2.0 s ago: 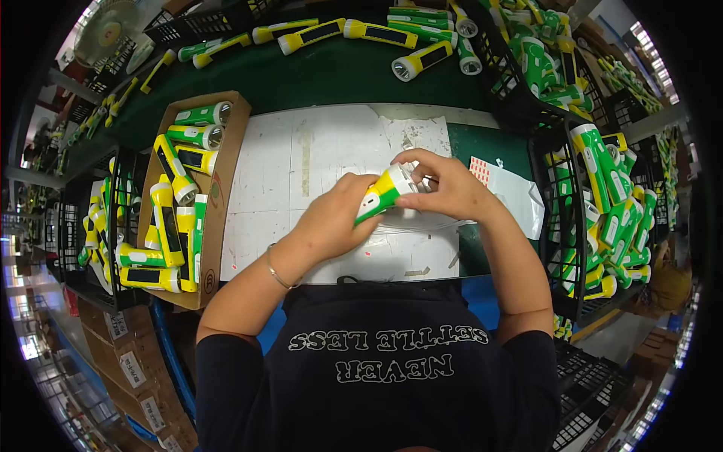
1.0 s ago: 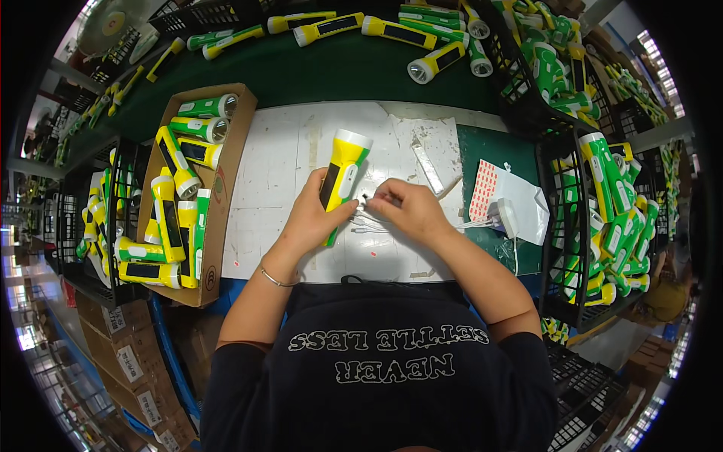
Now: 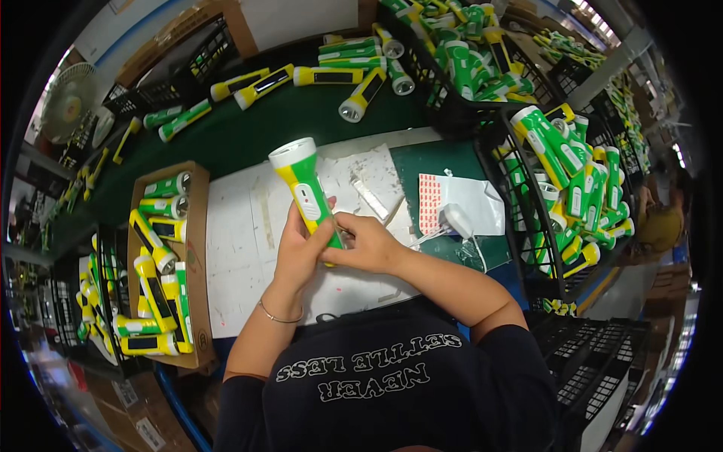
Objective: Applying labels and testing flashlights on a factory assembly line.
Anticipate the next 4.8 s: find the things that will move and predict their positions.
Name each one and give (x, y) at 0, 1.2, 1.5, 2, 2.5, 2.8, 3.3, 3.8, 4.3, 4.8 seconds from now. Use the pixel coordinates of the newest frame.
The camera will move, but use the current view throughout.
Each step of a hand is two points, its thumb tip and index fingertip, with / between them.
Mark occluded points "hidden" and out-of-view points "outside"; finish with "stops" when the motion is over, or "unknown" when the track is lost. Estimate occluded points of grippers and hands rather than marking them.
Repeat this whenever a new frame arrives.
green and yellow flashlight: (363, 94) (354, 146) (337, 243) (319, 235) (321, 230) (311, 232) (310, 229) (328, 237) (315, 247) (296, 247)
white multi-head charging cable: hidden (342, 264) (342, 264) (342, 264) (342, 264) (342, 264) (342, 264) (342, 264) (342, 264) (325, 261)
left hand: (330, 221)/(314, 190) (318, 207)/(294, 165) (335, 223)/(361, 219) (308, 206)/(331, 214) (318, 208)/(330, 211) (297, 208)/(319, 213) (318, 211)/(318, 208) (314, 269)/(306, 240) (286, 279)/(274, 261) (310, 253)/(306, 237)
right hand: (325, 258)/(329, 232) (374, 161)/(356, 124) (353, 214)/(326, 184) (367, 222)/(370, 218) (342, 257)/(349, 251) (348, 286)/(357, 282) (337, 246)/(368, 241) (364, 245)/(349, 201) (371, 255)/(355, 201) (329, 253)/(332, 239)

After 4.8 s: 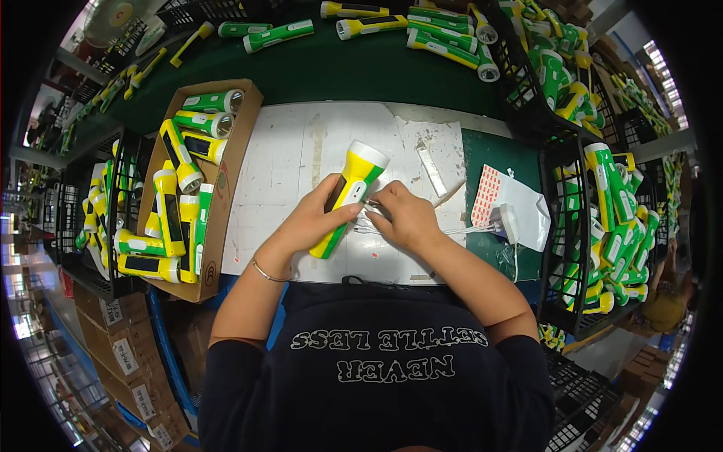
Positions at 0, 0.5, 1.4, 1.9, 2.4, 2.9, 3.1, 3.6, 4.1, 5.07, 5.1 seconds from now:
green and yellow flashlight: (348, 199) (371, 185) (365, 160) (573, 69) hidden hidden hidden hidden hidden hidden hidden
green and yellow flashlight: (487, 63) (487, 63) (487, 63) (487, 63) (485, 63) (443, 114) (405, 182) (376, 185) (378, 184) (383, 197) (382, 197)
white multi-head charging cable: (373, 221) (401, 217) (413, 225) stops
flat silver metal strip: (430, 168) (430, 168) (410, 146) (419, 150) stops
left hand: (359, 209)/(356, 191) (382, 203)/(366, 176) (380, 171)/(370, 149) (357, 151)/(374, 133) (352, 162)/(365, 150) (395, 137)/(386, 105) (406, 155)/(427, 160) (370, 154)/(388, 168) (373, 156)/(387, 160) (347, 224)/(351, 193) (335, 225)/(339, 197)
right hand: (372, 214)/(378, 200) (395, 196)/(393, 198) (418, 158)/(425, 146) (565, 88)/(572, 105) (477, 77)/(490, 62) (475, 99)/(461, 73) (428, 130)/(410, 115) (423, 189)/(425, 188) (392, 245)/(404, 241) (425, 217)/(420, 163) (429, 220)/(424, 164)

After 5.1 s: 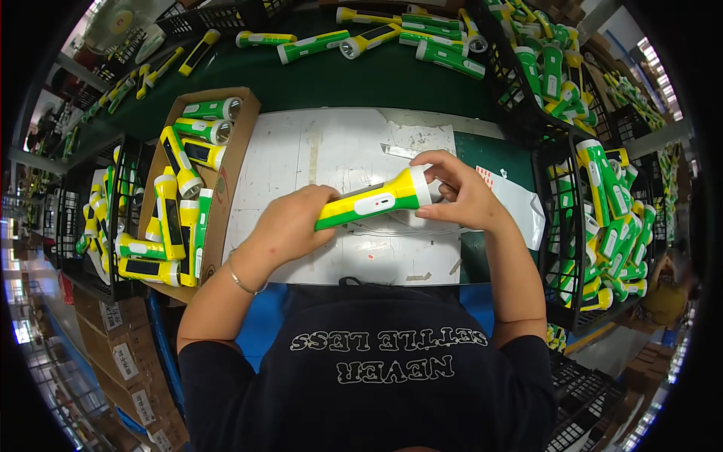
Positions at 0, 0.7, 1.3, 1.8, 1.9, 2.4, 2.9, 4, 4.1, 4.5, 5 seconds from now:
green and yellow flashlight: (375, 200) (341, 190) (363, 184) (368, 178) (367, 178) (543, 59) hidden hidden hidden hidden hidden
green and yellow flashlight: (450, 60) (450, 60) (450, 60) (450, 60) (450, 60) (450, 60) (450, 57) (365, 182) (360, 188) (367, 189) (362, 199)
left hand: (330, 228)/(334, 201) (354, 212)/(336, 180) (368, 211)/(350, 172) (364, 202)/(351, 163) (363, 197)/(347, 161) (342, 181)/(326, 124) (349, 190)/(325, 137) (358, 153)/(378, 173) (354, 158)/(375, 180) (367, 165)/(376, 174) (344, 169)/(371, 180)
right hand: (421, 220)/(415, 166) (381, 193)/(384, 190) (384, 197)/(385, 200) (382, 191)/(384, 195) (389, 196)/(390, 199) (520, 84)/(526, 99) (472, 56)/(476, 49) (409, 214)/(414, 215) (408, 212)/(409, 214) (391, 226)/(399, 223) (368, 289)/(388, 286)

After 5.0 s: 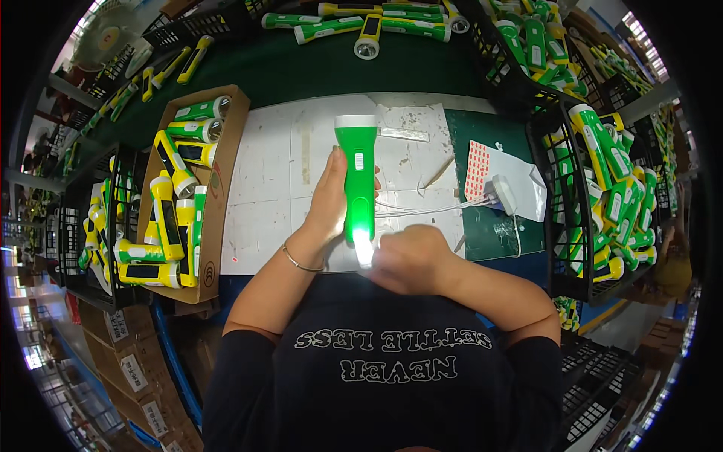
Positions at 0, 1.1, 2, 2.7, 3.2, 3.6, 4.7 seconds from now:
green and yellow flashlight: (358, 181) (337, 194) (362, 166) (367, 141) (535, 20) hidden hidden
green and yellow flashlight: (369, 36) (369, 36) (369, 36) (369, 36) (369, 36) (387, 27) (382, 144)
left hand: (336, 150)/(366, 161) (345, 219)/(341, 189) (368, 195)/(347, 158) (352, 156)/(353, 128) (333, 164)/(331, 142) (335, 148)/(335, 133) (376, 144)/(386, 143)
right hand: (371, 271)/(391, 266) (380, 190)/(380, 159) (388, 180)/(385, 180) (373, 203)/(389, 187) (523, 27)/(547, 29) (390, 66)/(402, 50) (409, 101)/(409, 102)

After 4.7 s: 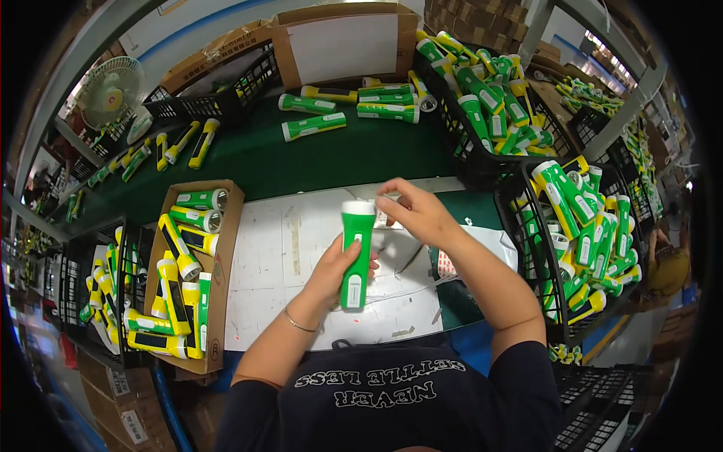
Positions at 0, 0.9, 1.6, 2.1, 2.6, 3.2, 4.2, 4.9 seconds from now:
green and yellow flashlight: (356, 254) (340, 277) (331, 276) (335, 278) (344, 287) (308, 282) (341, 258) (507, 104)
white multi-head charging cable: (393, 294) (393, 294) (393, 294) (393, 294) (393, 294) (347, 300) (364, 294) (371, 295)
left hand: (355, 242)/(365, 237) (346, 249)/(361, 254) (320, 255)/(345, 252) (345, 265)/(347, 258) (315, 313)/(313, 290) (322, 301)/(310, 276) (343, 270)/(326, 246) (306, 244)/(313, 221)
right hand: (380, 204)/(382, 200) outside (364, 318)/(371, 314) (355, 286)/(382, 287) (387, 295)/(375, 253) (347, 295)/(351, 280) (358, 273)/(367, 278) (499, 124)/(510, 137)

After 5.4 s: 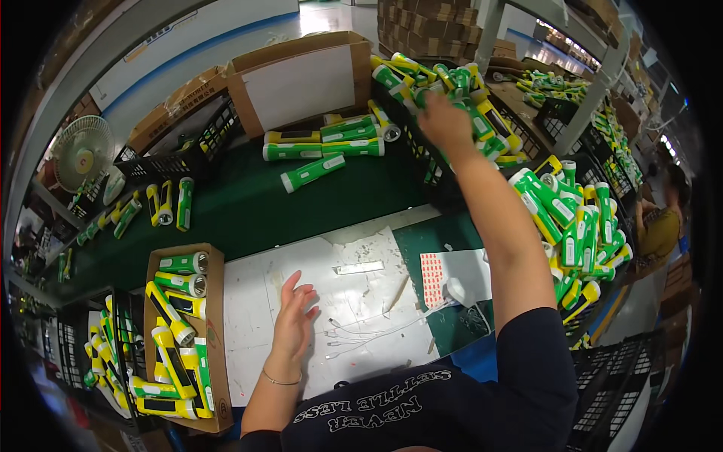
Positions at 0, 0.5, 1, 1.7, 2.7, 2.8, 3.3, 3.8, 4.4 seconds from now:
green and yellow flashlight: (313, 172) (312, 177) (330, 289) (336, 312) (334, 326) (335, 328) (342, 341) (333, 337) (309, 319)
white multi-head charging cable: (366, 336) (366, 336) (366, 336) (366, 336) (366, 336) (366, 336) (366, 336) (366, 336) (351, 334)
left hand: (298, 292)/(298, 275) (297, 287)/(298, 273) (311, 267)/(334, 268) (329, 289)/(338, 284) (337, 308)/(338, 298) (340, 314)/(340, 303) (321, 359)/(319, 336) (322, 371)/(313, 335) (318, 330)/(305, 315)
right hand: (423, 112)/(428, 100) (336, 193)/(340, 181) (361, 306)/(369, 307) (362, 329)/(367, 325) (357, 319)/(384, 315) (363, 306)/(380, 299) (382, 345)/(368, 302) (365, 342)/(352, 301) (342, 317)/(343, 309)

